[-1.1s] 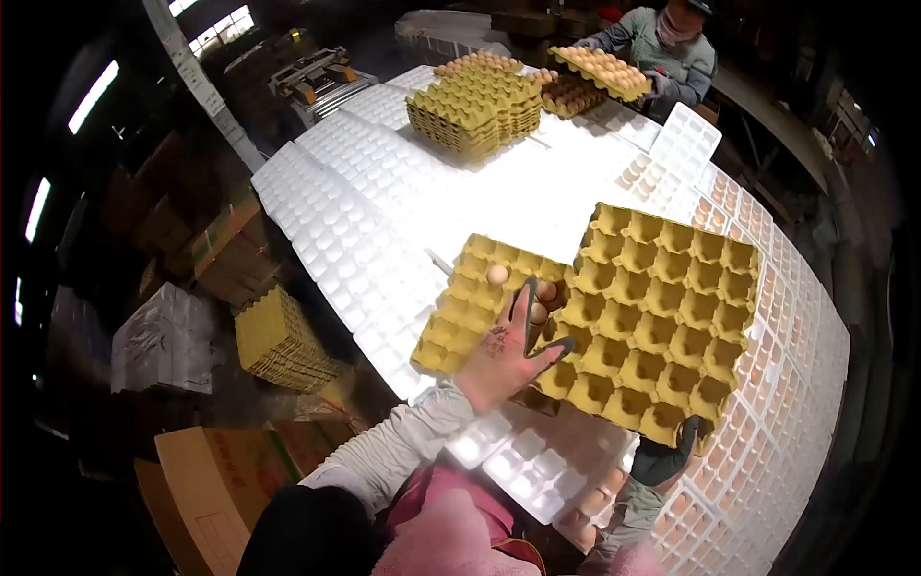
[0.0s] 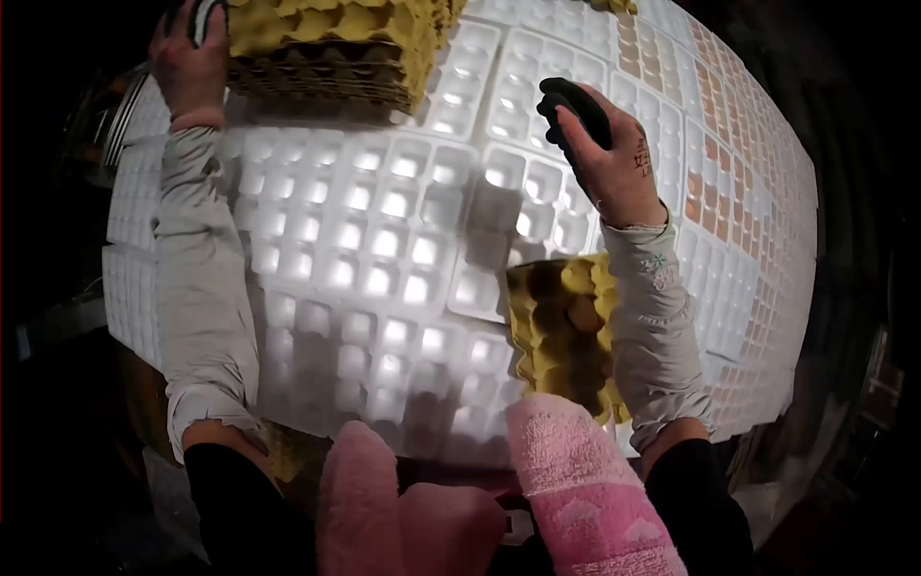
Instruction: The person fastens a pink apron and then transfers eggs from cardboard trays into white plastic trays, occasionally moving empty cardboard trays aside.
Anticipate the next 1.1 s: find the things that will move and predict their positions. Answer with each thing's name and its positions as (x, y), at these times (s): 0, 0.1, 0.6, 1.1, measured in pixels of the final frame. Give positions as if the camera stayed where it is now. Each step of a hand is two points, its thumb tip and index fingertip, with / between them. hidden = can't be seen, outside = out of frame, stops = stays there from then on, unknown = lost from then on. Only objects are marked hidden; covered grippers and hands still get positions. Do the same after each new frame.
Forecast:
empty yellow cardboard egg tray: (328, 20) (344, 33) (344, 33) hidden
left hand: (224, 13)/outside (304, 124)/(303, 93) (589, 334)/(606, 298) (618, 382)/(623, 356)
right hand: (560, 111)/(554, 95) (662, 225)/(655, 202) (662, 313)/(664, 283) (654, 348)/(652, 318)

